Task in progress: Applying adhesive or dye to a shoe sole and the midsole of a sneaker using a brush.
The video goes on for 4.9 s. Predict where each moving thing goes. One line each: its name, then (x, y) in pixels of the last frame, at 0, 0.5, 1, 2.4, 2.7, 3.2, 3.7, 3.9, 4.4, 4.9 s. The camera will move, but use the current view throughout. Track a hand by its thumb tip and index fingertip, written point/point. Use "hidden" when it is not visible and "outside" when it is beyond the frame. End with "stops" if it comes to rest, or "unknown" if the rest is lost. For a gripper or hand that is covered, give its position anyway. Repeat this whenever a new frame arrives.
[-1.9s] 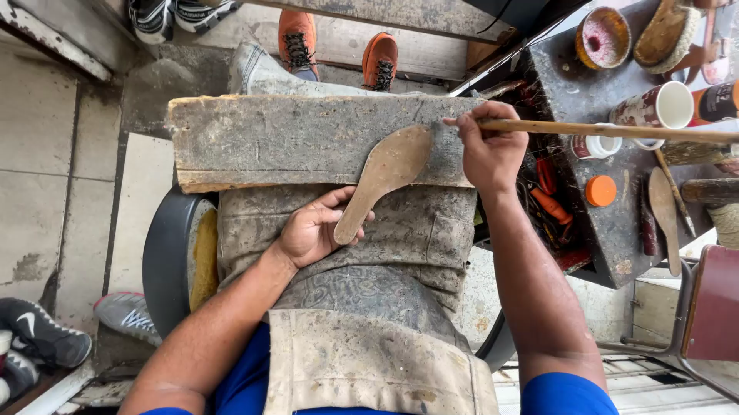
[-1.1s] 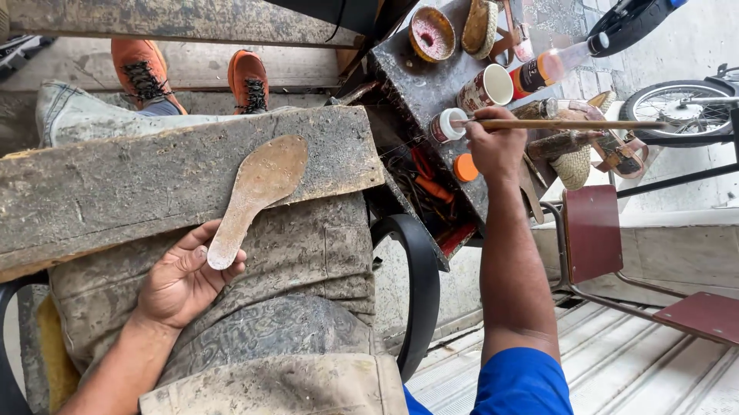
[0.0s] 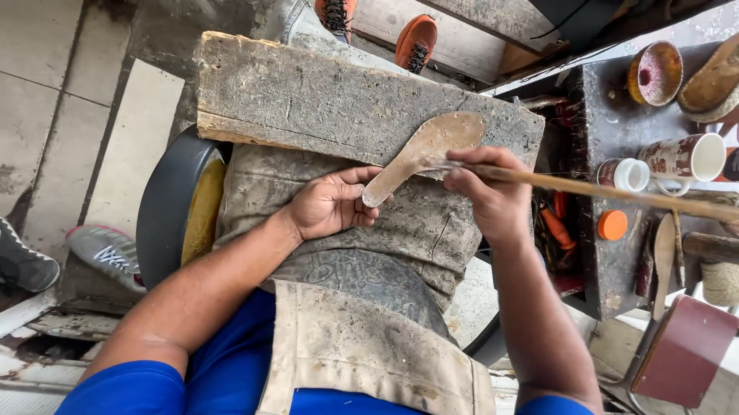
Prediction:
long wooden-handled brush: (589, 189) (551, 167) (585, 135) (618, 228) (611, 193) (593, 236) (598, 235) (562, 237) (627, 197) (541, 279)
right hand: (451, 172)/(468, 160) (423, 174)/(434, 169) (450, 129)/(462, 127) (474, 161)/(483, 165) (449, 165)/(457, 167) (457, 181)/(464, 185) (481, 158)/(492, 166) (434, 191)/(443, 198) (493, 150)/(510, 155) (430, 192)/(436, 201)

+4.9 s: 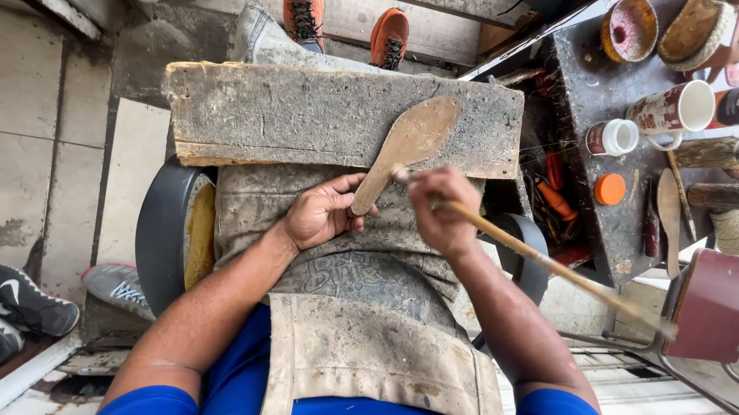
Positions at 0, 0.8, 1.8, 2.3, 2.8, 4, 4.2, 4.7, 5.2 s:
flat brown shoe sole: (405, 144) (401, 146) (403, 142) (397, 144) (406, 141) (423, 126) (416, 126) (415, 118) (412, 117)
long wooden-handled brush: (535, 256) (544, 236) (607, 85) (548, 117) outside (693, 191) (590, 168) (554, 174) (564, 107)
left hand: (353, 198)/(372, 176) (351, 197)/(371, 176) (349, 194)/(369, 175) (347, 194)/(366, 173) (350, 199)/(351, 174) (360, 168)/(349, 154) (355, 171)/(345, 151) (353, 170)/(350, 154) (365, 175)/(354, 143)
right hand: (413, 185)/(419, 194) (430, 178)/(434, 184) (469, 86)/(488, 87) (417, 100)/(431, 98) (693, 147)/(702, 143) (654, 152)/(654, 153) (456, 161)/(475, 151) (417, 138)/(427, 135) (414, 121)/(426, 119)

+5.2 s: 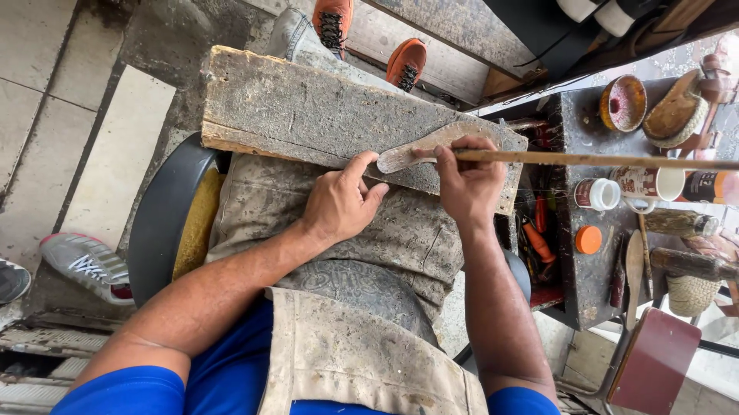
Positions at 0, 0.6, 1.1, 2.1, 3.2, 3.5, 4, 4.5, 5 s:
long wooden-handled brush: (577, 159) (553, 216) (558, 159) (546, 239) (605, 156) (615, 153) (587, 161) (634, 232) outside
left hand: (382, 188)/(377, 155) (384, 180)/(391, 155) (379, 173)/(384, 144) (383, 169)/(385, 148) (384, 170)/(382, 154) (382, 170)/(382, 154) (386, 170)/(383, 155) (392, 173)/(388, 154) (369, 165)/(371, 157)
right hand: (439, 146)/(450, 146) (413, 168)/(424, 170) (469, 124)/(477, 126) (456, 170)/(461, 178) (474, 125)/(487, 125) (479, 126)/(496, 129) (444, 146)/(458, 146) (498, 164)/(510, 173) (652, 209)/(665, 210)

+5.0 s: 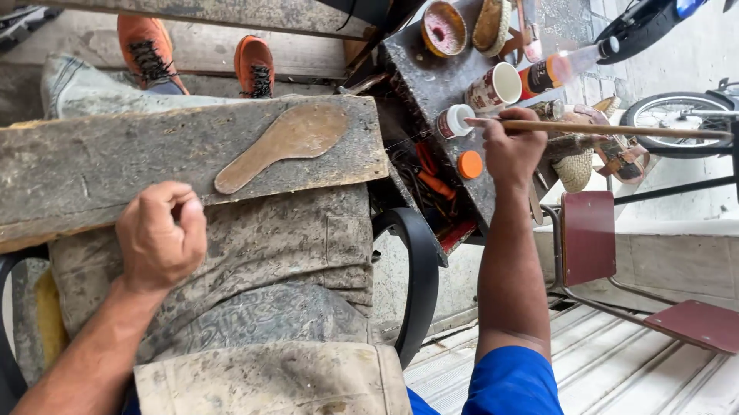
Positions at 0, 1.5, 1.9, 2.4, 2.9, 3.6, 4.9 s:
long wooden-handled brush: (600, 128) (366, 123) (379, 173) (367, 123) (394, 158) (397, 141) (374, 178)
left hand: (188, 197)/(182, 189) (165, 207)/(144, 178) (162, 208)/(144, 182) (163, 209)/(147, 184) (177, 213)/(155, 188) (213, 197)/(193, 173) (203, 200)/(196, 166)
right hand: (490, 120)/(498, 116) (242, 166)/(260, 153) (237, 174)/(252, 171) (250, 148)/(267, 145) (271, 154)/(286, 155) (273, 141)/(289, 143) (233, 184)/(243, 185)

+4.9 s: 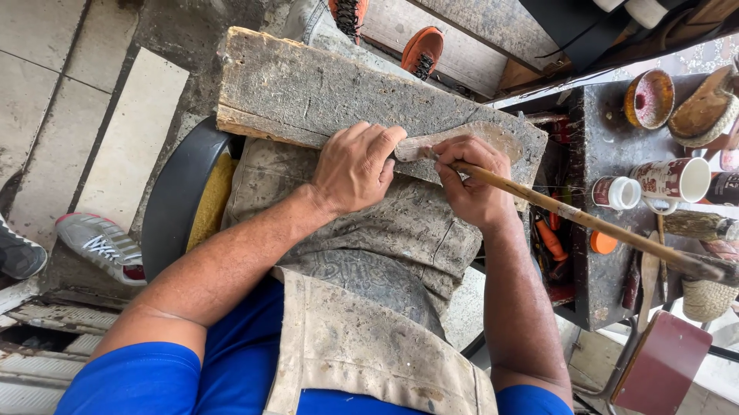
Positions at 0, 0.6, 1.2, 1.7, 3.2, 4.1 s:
long wooden-handled brush: (577, 216) (604, 200) (573, 149) (555, 220) (608, 230) (526, 271)
right hand: (433, 159)/(441, 164) (475, 138)/(485, 144) (428, 133)/(449, 132) (448, 142)/(460, 149) (476, 165)/(482, 170) (432, 176)/(434, 182)

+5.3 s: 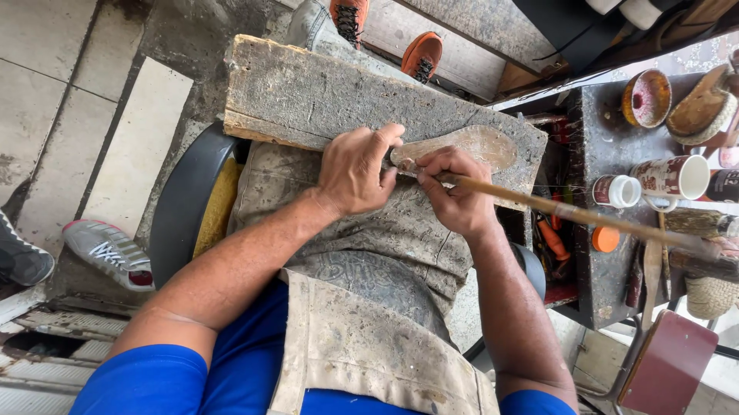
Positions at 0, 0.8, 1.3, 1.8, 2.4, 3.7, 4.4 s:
flat brown shoe sole: (456, 146) (460, 148) (461, 158) (451, 138) (454, 131) (455, 170) (471, 171)
long wooden-handled brush: (560, 209) (612, 229) (702, 268) outside outside (631, 86) (628, 147)
left hand: (389, 165)/(400, 133) (398, 165)/(405, 131) (401, 166)/(410, 139) (410, 95)/(411, 63) (468, 64)/(481, 47) (460, 87)/(477, 93) (448, 230)/(426, 213)
right hand: (418, 172)/(427, 178) (484, 172)/(487, 180) (605, 188)/(609, 197) (660, 201)/(671, 200) (697, 203)/(699, 218) (484, 147)/(491, 149) (497, 158)/(507, 158)

